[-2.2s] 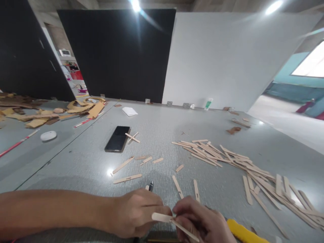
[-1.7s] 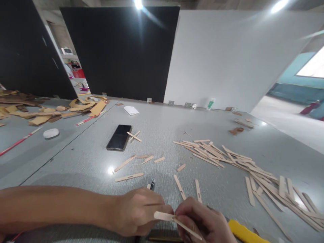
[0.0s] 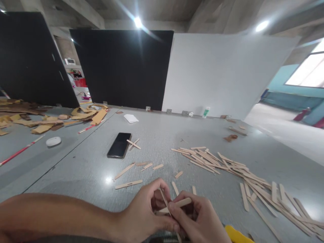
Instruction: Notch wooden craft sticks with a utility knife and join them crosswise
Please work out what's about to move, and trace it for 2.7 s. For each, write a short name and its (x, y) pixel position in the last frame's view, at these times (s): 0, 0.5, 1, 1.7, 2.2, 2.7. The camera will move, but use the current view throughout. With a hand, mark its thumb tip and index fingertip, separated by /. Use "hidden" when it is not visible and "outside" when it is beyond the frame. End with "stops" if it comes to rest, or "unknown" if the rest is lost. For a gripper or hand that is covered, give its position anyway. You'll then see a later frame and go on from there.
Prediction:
notched wooden craft stick: (167, 205) (168, 210) (169, 210) (167, 205) (165, 197) (166, 197)
plain wooden craft stick: (174, 207) (176, 209) (180, 205) (212, 172) (214, 179) (214, 179)
notched wooden craft stick: (175, 188) (175, 188) (175, 188) (175, 188) (175, 188) (182, 201)
left hand: (185, 237)/(164, 201) (185, 238)/(166, 203) (183, 240)/(166, 201) (177, 216)/(162, 192) (173, 197)/(170, 185) (173, 199)/(170, 190)
right hand: (166, 199)/(174, 217) (170, 199)/(172, 218) (169, 195)/(177, 214) (207, 172)/(207, 175) (188, 197)/(190, 203) (197, 210)/(194, 217)

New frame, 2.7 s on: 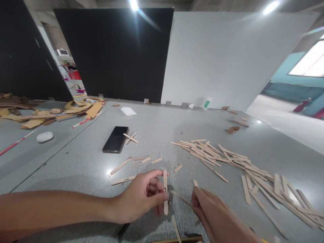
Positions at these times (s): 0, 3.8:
notched wooden craft stick: (166, 192) (173, 197)
notched wooden craft stick: (183, 199) (168, 187)
left hand: (173, 195)/(169, 185) (166, 187)/(171, 180)

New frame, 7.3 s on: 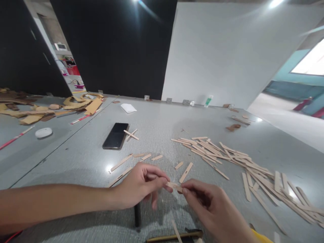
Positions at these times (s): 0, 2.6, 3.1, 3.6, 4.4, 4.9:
notched wooden craft stick: (175, 187) (171, 204) (174, 207) (175, 208) stops
yellow utility knife: (259, 237) (242, 212) (235, 212) stops
left hand: (170, 180)/(167, 185) (161, 210)/(174, 205) (165, 207)/(166, 207) (165, 206)/(166, 207) (165, 210)/(160, 205) (154, 173)/(163, 177)
right hand: (180, 187)/(178, 201) (203, 198)/(200, 195) (196, 192)/(191, 194) (198, 198)/(193, 193) (198, 196)/(192, 191) (202, 185)/(195, 180)

